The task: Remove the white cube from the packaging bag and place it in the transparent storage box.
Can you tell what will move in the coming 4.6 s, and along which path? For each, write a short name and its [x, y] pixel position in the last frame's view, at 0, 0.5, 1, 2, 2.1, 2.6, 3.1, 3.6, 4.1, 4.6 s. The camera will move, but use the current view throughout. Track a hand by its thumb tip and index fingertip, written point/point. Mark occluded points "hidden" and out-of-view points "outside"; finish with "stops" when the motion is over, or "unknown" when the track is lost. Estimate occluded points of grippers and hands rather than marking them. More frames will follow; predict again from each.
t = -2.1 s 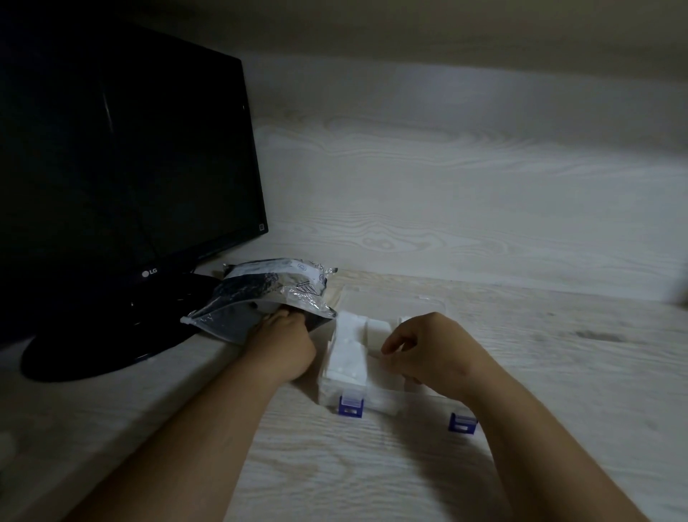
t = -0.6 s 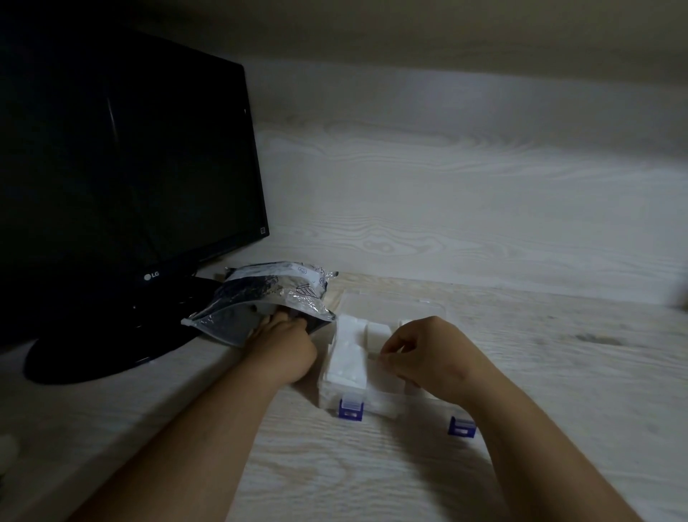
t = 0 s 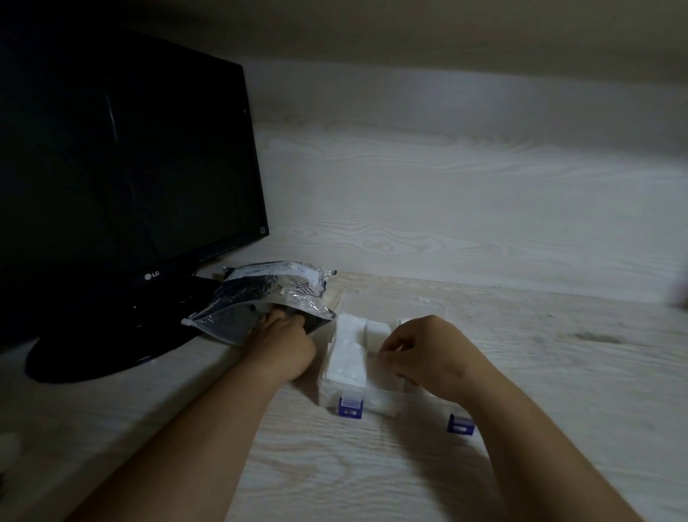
white square pad stack: hidden hidden hidden hidden hidden hidden hidden [303, 312] [339, 300] [371, 311]
left hand: [300, 337]/[300, 322] [305, 340]/[312, 323] [305, 337]/[295, 316] [302, 339]/[297, 322] [302, 339]/[296, 325] [305, 342]/[300, 327] [310, 339]/[300, 318] [301, 308]/[292, 317] [338, 313]/[338, 286] [340, 302]/[362, 289]
right hand: [379, 351]/[380, 356] [379, 352]/[380, 357] [377, 350]/[380, 356] [378, 352]/[377, 355] [377, 352]/[378, 356] [379, 351]/[379, 354] [377, 351]/[378, 355] [379, 349]/[379, 353] [379, 329]/[380, 332] [390, 307]/[393, 313]

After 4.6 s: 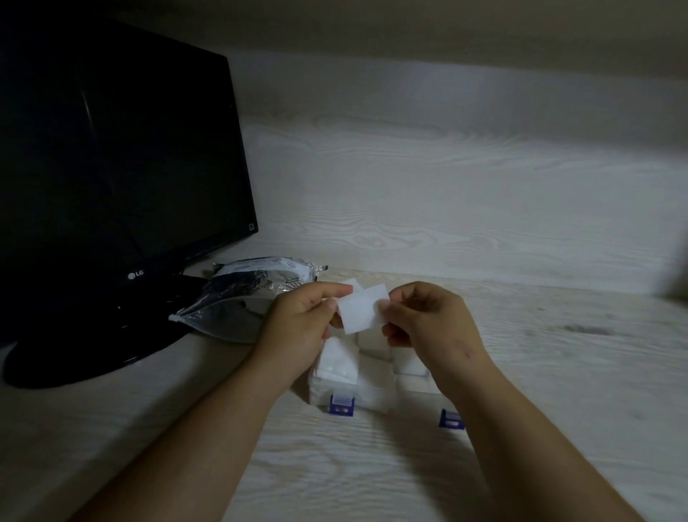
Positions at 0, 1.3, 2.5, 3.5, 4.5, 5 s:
white square pad stack: [362, 308] [365, 303] [363, 305] [378, 363] [374, 377] [376, 383]
left hand: [330, 299]/[353, 285] [344, 304]/[354, 301] [343, 308]/[347, 300] [369, 348]/[382, 342] [373, 363]/[370, 356] [284, 327]/[290, 326]
right hand: [381, 303]/[384, 309] [383, 301]/[393, 295] [382, 303]/[398, 293] [382, 351]/[385, 345] [383, 380]/[373, 374] [382, 346]/[375, 347]

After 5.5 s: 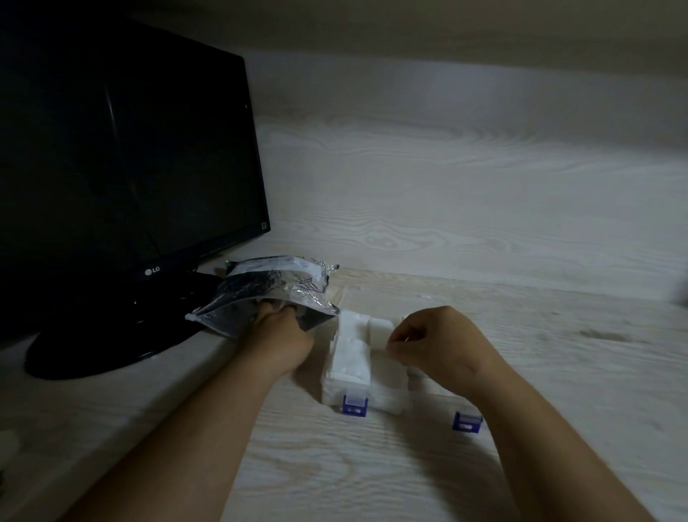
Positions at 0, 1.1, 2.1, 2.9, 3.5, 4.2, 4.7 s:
white square pad stack: hidden [298, 310] [379, 303] [390, 367] [385, 372] stops
left hand: [303, 335]/[293, 312] [284, 308]/[288, 299] [357, 314]/[356, 310] [379, 354]/[391, 350] [383, 359]/[388, 348] [386, 368]/[386, 354] [383, 363]/[385, 351]
right hand: [392, 344]/[388, 348] [387, 337]/[387, 345] [390, 308]/[407, 308] [401, 371]/[402, 363] [394, 380]/[389, 364] [385, 384]/[382, 363] [388, 378]/[383, 370]

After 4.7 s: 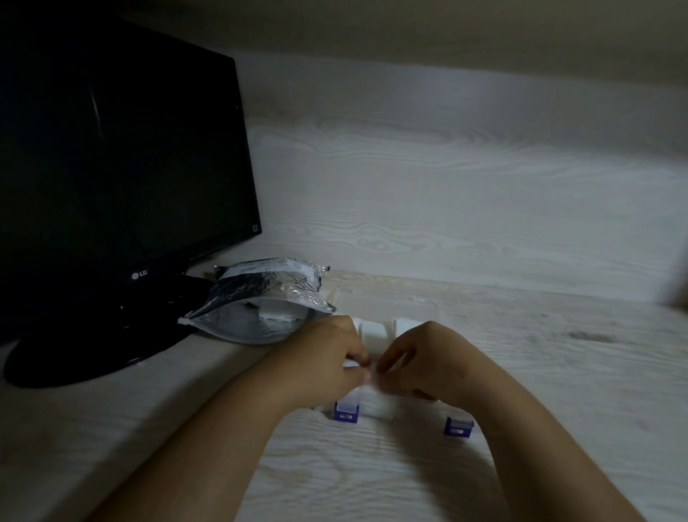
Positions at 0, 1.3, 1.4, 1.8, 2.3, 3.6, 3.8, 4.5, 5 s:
left hand: [375, 367]/[376, 355] [298, 338]/[305, 322] [302, 336]/[311, 316] [297, 339]/[300, 316] [297, 337]/[302, 321] [290, 327]/[284, 314] [292, 328]/[286, 316] [275, 322]/[268, 316] [292, 311]/[288, 311]
right hand: [380, 382]/[375, 374] [379, 341]/[381, 352] [377, 341]/[381, 351] [376, 340]/[381, 352] [376, 339]/[381, 353] [375, 340]/[380, 354] [374, 341]/[381, 355] [376, 339]/[381, 350] [381, 337]/[383, 350]

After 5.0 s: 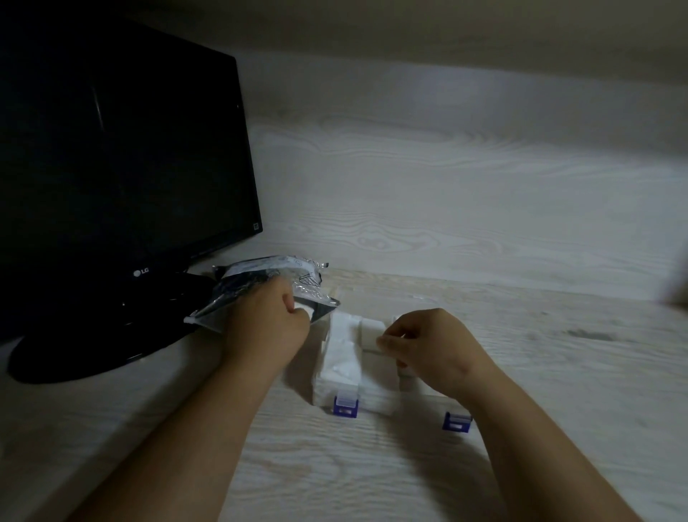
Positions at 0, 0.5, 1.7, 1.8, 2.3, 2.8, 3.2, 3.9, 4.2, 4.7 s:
white square pad stack: [304, 310] [367, 307] [378, 362] [378, 365] [377, 371] [384, 374] stops
left hand: [292, 308]/[289, 308] [340, 317]/[339, 313] [370, 357]/[380, 351] [372, 357]/[375, 350] [375, 370]/[376, 353] [365, 350]/[369, 346] [295, 332]/[297, 323] [308, 334]/[283, 317] [285, 315]/[279, 312] [305, 305]/[321, 288]
right hand: [381, 335]/[382, 347] [388, 312]/[402, 313] [386, 367]/[385, 360] [385, 367]/[386, 357] [382, 388]/[379, 366] [383, 355]/[382, 351] [389, 331]/[387, 341] [388, 328]/[390, 341] [388, 327]/[388, 339] [396, 322]/[390, 330]

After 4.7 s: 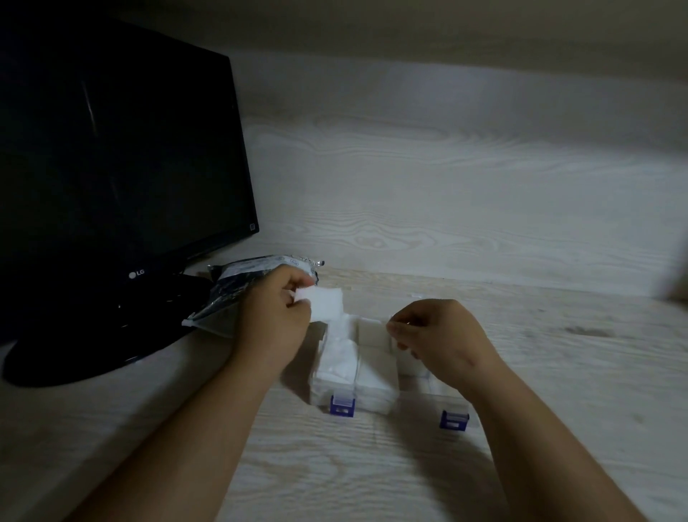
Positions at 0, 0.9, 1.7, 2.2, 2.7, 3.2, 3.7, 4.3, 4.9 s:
white square pad stack: [320, 302] [396, 329] [421, 374] [414, 382] stops
left hand: [302, 305]/[317, 287] [379, 315]/[376, 309] [404, 348]/[422, 344] [403, 374]/[394, 370] [399, 357]/[389, 367] [328, 311]/[346, 310] [294, 336]/[320, 310] [290, 328]/[294, 318] [297, 328]/[303, 312]
right hand: [393, 321]/[387, 329] [402, 319]/[412, 312] [431, 363]/[426, 356] [420, 388]/[419, 372] [420, 383]/[419, 374] [419, 341]/[407, 351] [401, 332]/[388, 342] [387, 334]/[384, 344] [384, 334]/[383, 343]

